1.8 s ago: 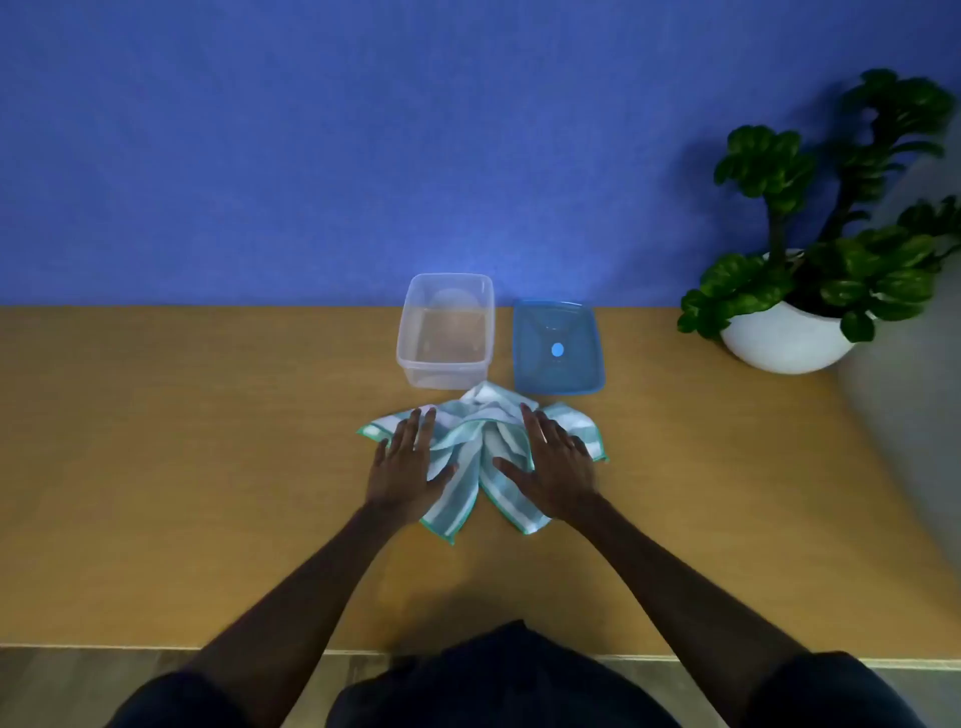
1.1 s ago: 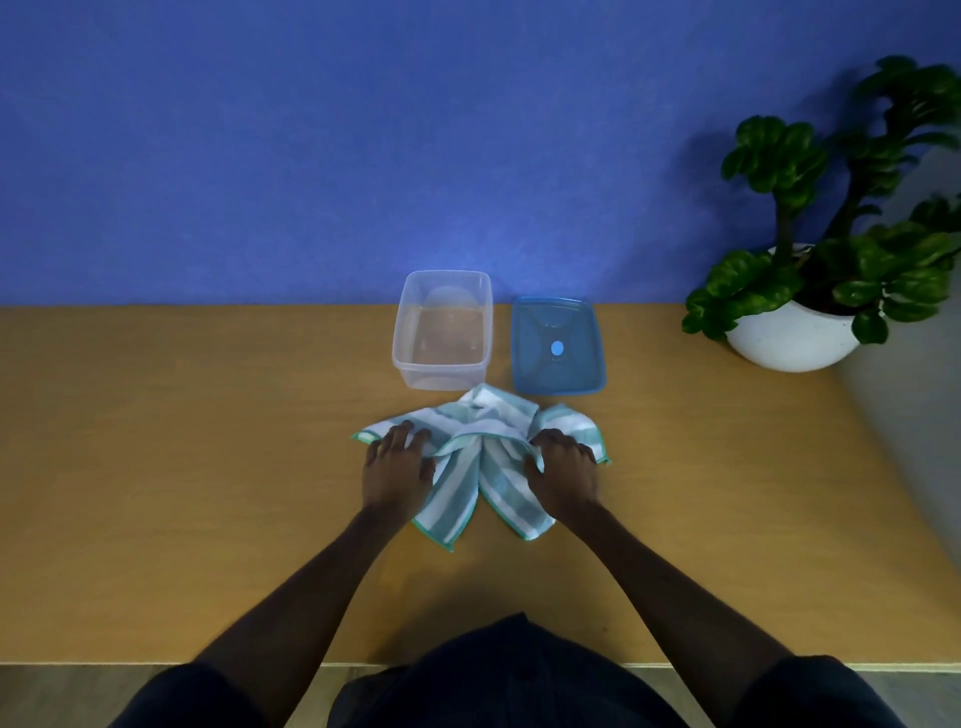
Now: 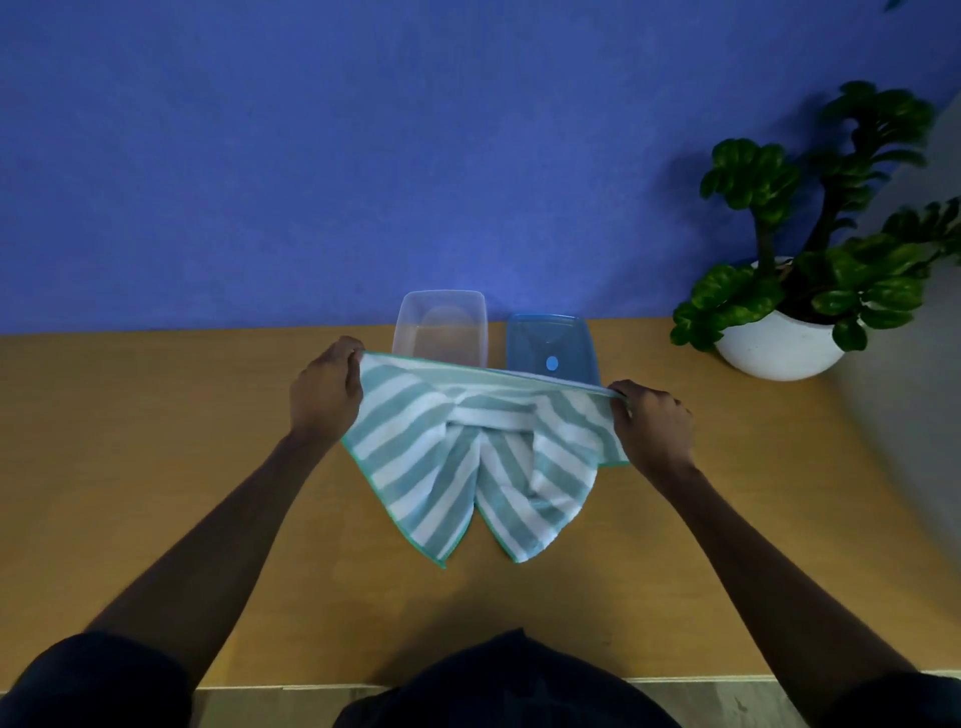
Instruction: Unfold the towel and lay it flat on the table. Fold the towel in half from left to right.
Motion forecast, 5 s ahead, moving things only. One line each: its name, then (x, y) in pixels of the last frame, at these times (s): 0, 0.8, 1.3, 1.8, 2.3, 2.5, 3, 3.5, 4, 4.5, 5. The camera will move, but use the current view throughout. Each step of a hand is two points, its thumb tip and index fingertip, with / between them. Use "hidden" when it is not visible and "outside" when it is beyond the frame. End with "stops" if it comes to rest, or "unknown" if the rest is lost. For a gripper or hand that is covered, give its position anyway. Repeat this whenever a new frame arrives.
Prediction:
green and white striped towel: (483, 443) (507, 416) (517, 338) (509, 483) (512, 535) (513, 540) (514, 540) (509, 534) (509, 519) (489, 513) (491, 544)
left hand: (351, 355)/(357, 350) (343, 348)/(343, 344) (287, 282)/(280, 269) (312, 562)/(327, 543) (305, 671)/(316, 646) (302, 681)/(315, 661) (357, 643)/(354, 626) (552, 536)/(551, 528) (683, 492)/(625, 515) (638, 458)/(627, 448) (572, 393)/(562, 400)
right hand: (622, 403)/(614, 393) (692, 338)/(702, 330) (752, 264)/(752, 256) (694, 543)/(678, 517) (707, 657)/(697, 635) (692, 654)/(695, 636) (720, 640)/(743, 631) (720, 624)/(725, 622) (689, 603)/(692, 579) (664, 618)/(660, 612) (570, 624)/(565, 612)

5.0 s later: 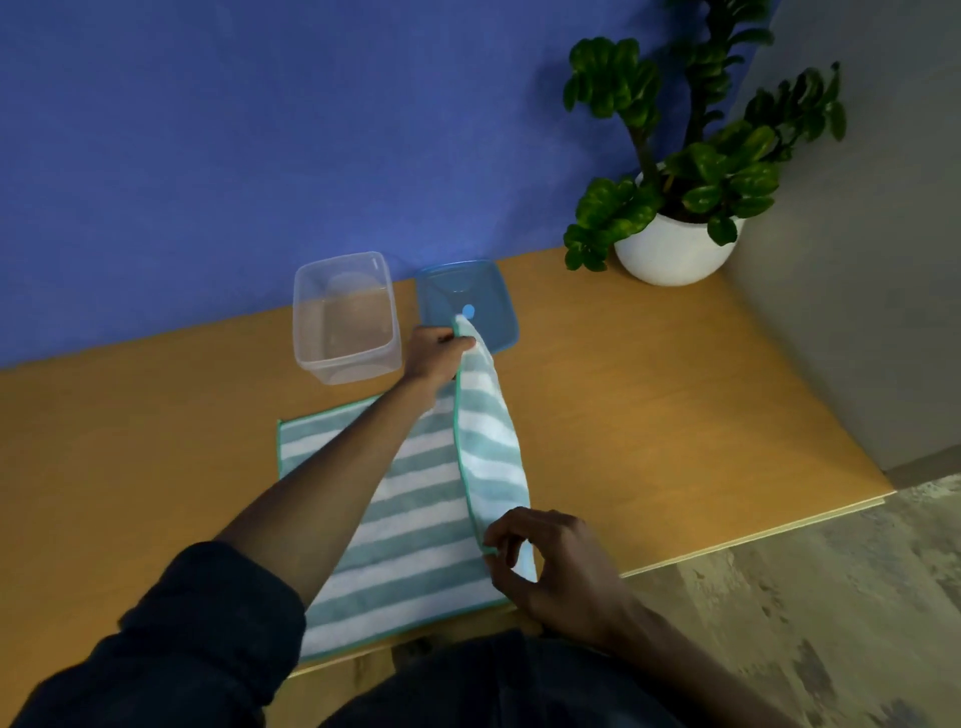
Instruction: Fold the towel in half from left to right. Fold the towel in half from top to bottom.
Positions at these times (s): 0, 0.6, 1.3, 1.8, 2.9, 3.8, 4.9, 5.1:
green and white striped towel: (428, 503) (375, 488) (381, 502) (383, 504) (370, 510) (358, 513) (366, 471) (368, 471)
left hand: (478, 339)/(471, 348) (328, 357)/(311, 386) (280, 419)/(264, 443) (285, 433)/(276, 435) (279, 617)/(262, 619) (240, 632)/(244, 610) (259, 438)/(245, 464) (270, 437)/(249, 462)
right hand: (493, 562)/(487, 552) (316, 634)/(309, 623) (261, 646)/(255, 639) (264, 655)/(266, 646) (447, 570)/(457, 546) (460, 558)/(447, 549) (418, 396)/(421, 403) (415, 397)/(424, 405)

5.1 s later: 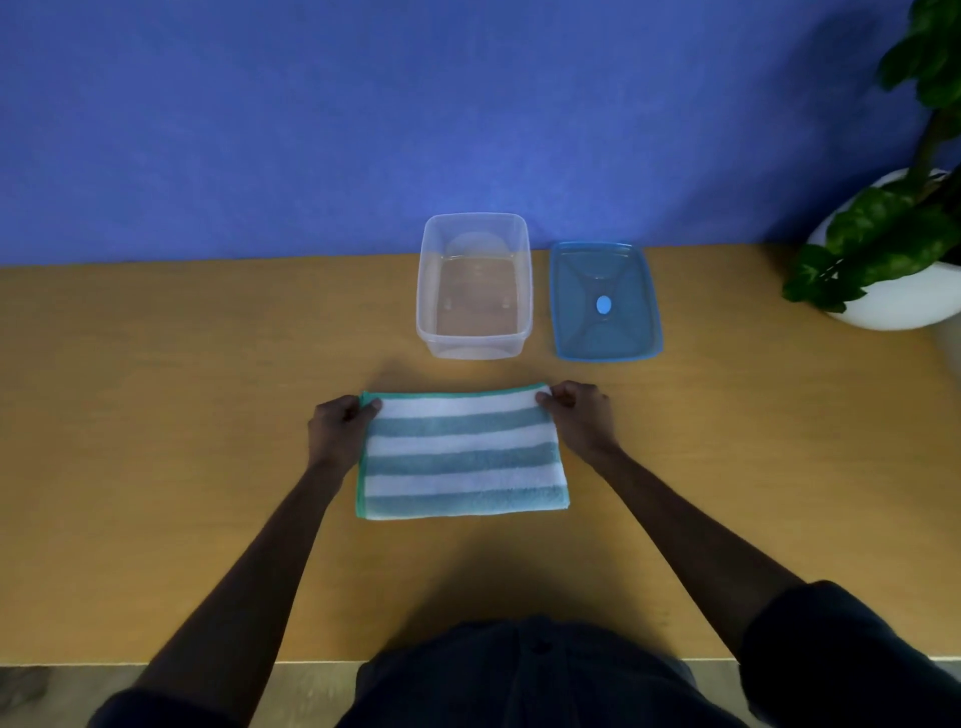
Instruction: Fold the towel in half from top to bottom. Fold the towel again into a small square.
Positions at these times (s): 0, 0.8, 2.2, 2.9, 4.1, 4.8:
green and white striped towel: (461, 453) (457, 452) (396, 446) (379, 434) (384, 449) (389, 430)
left hand: (378, 405)/(357, 430) (494, 463)/(487, 457) (389, 413)/(389, 413) (359, 394)/(345, 415) (360, 431)/(333, 396) (355, 435)/(356, 440)
right hand: (539, 396)/(544, 406) (534, 456)/(562, 461) (411, 493)/(405, 431) (376, 488)/(368, 436) (397, 437)/(423, 385) (417, 433)/(425, 426)

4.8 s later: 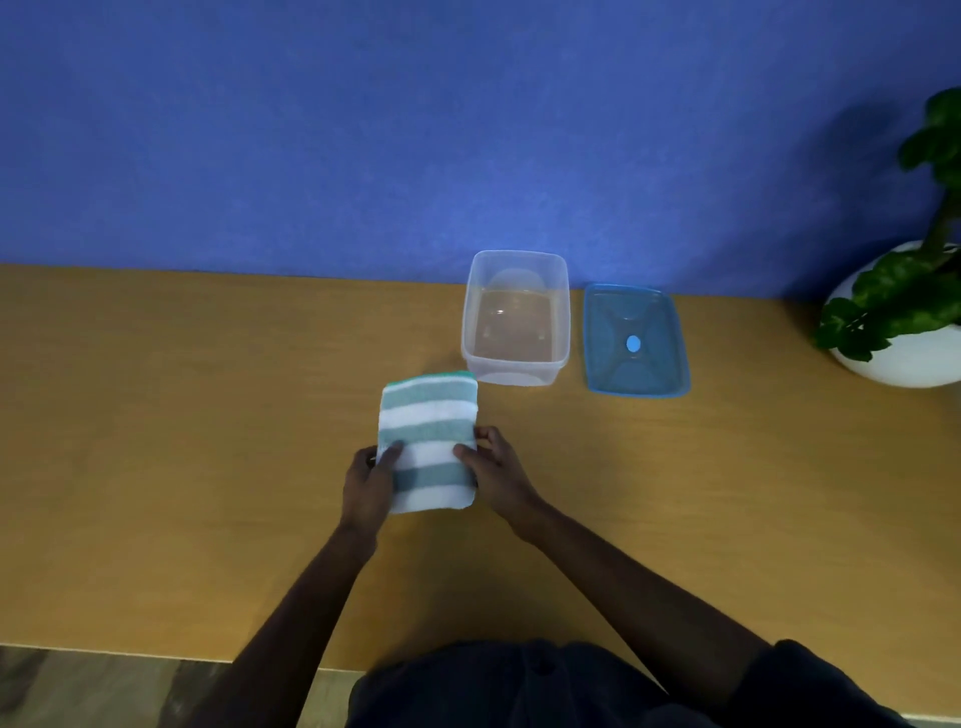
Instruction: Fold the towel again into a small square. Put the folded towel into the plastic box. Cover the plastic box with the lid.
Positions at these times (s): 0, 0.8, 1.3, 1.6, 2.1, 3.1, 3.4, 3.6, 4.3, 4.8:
green and white striped towel: (429, 443) (519, 305) (520, 316) (517, 319) (528, 369) (554, 453) stops
clear plastic box: (517, 317) (517, 317) (517, 317) (516, 316) (531, 363) (555, 445) stops
blue plastic lid: (634, 342) (634, 342) (634, 342) (634, 342) (634, 342) (634, 342) (634, 342) (634, 342) (634, 338) (663, 331)
left hand: (398, 445)/(396, 451) (484, 302)/(486, 312) (482, 288)/(462, 282) (467, 327)/(473, 321) (480, 380)/(486, 362) (510, 471)/(505, 444) (498, 442)/(481, 419) (489, 428)/(478, 408) (491, 418)/(485, 402) (524, 400)/(522, 383)
right hand: (458, 447)/(464, 442) (552, 308)/(562, 316) (555, 297)/(586, 297) (562, 336)/(560, 329) (582, 387)/(577, 379) (614, 455)/(623, 440) (658, 408)/(673, 401) (661, 394)/(696, 386) (672, 369)/(688, 363) (724, 361)/(729, 332)

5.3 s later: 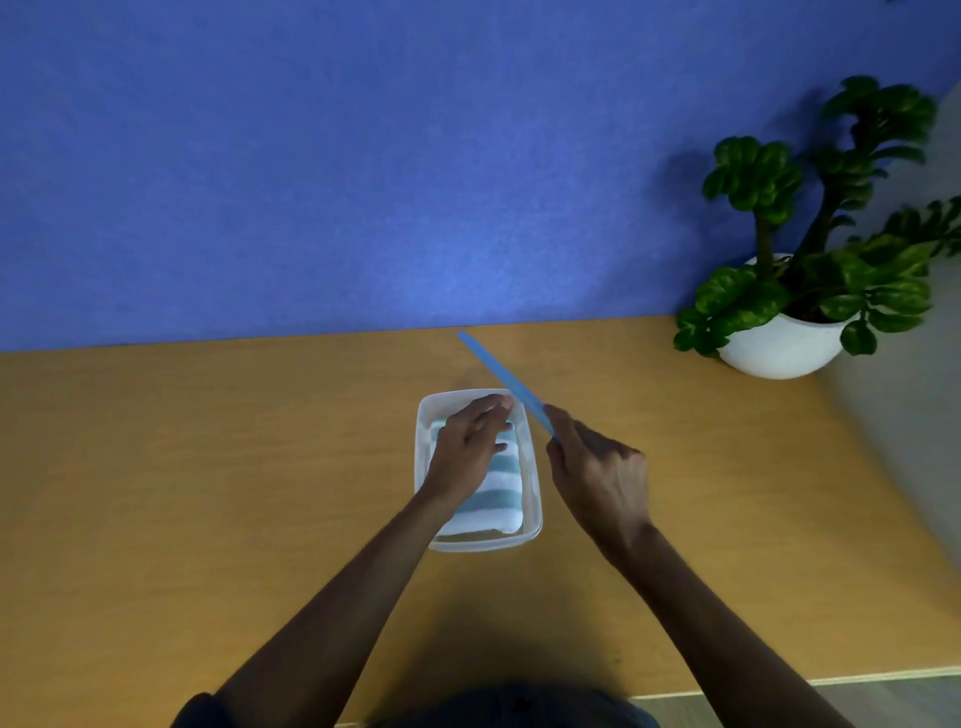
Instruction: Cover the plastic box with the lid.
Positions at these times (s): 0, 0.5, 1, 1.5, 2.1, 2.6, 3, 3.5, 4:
blue plastic lid: (509, 383) (516, 409) (495, 451) (480, 462) stops
left hand: (504, 404)/(517, 402) (483, 423)/(496, 400) (469, 458)/(429, 416) (449, 465)/(414, 433) (434, 465)/(414, 438) (430, 393)/(436, 399) (426, 395)/(434, 399) (423, 391)/(436, 414) (420, 391)/(425, 417)
right hand: (569, 432)/(556, 406) (547, 439)/(571, 399) (534, 459)/(547, 431) (516, 465)/(538, 434) (499, 459)/(529, 429) (503, 461)/(526, 431) (512, 419)/(533, 407) (515, 387)/(505, 397) (515, 383)/(506, 398)

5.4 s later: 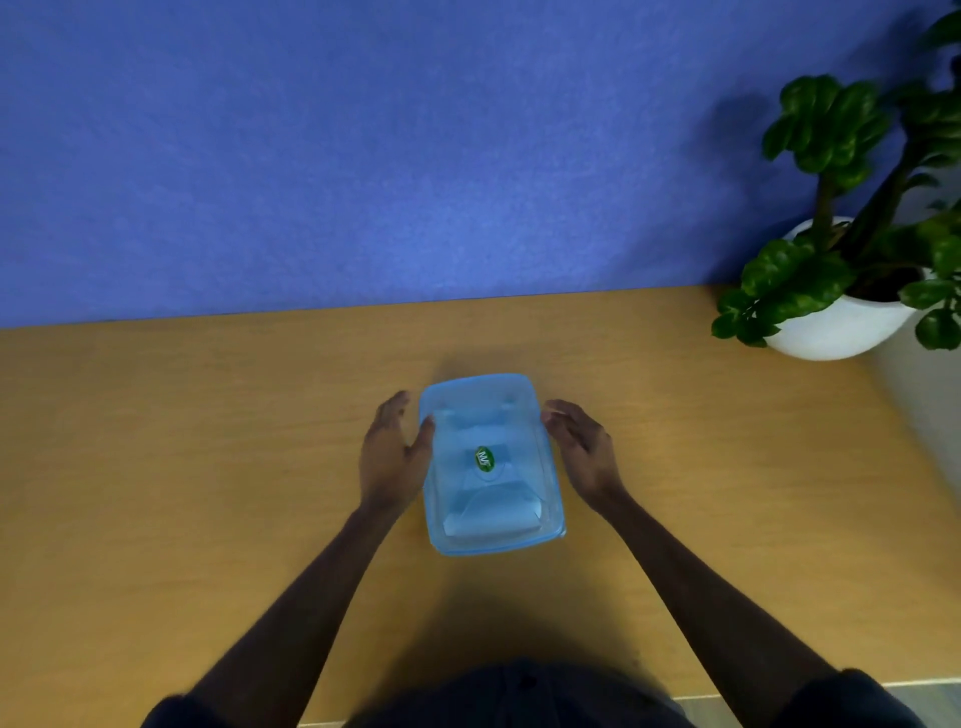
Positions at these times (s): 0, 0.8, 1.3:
clear plastic box: (490, 467) (484, 430) (489, 354)
blue plastic lid: (488, 462) (482, 426) (488, 344)
left hand: (427, 419)/(407, 397) (435, 470)/(420, 430) (439, 381)/(438, 351)
right hand: (549, 417)/(546, 408) (544, 442)/(547, 404) (540, 359)/(546, 331)

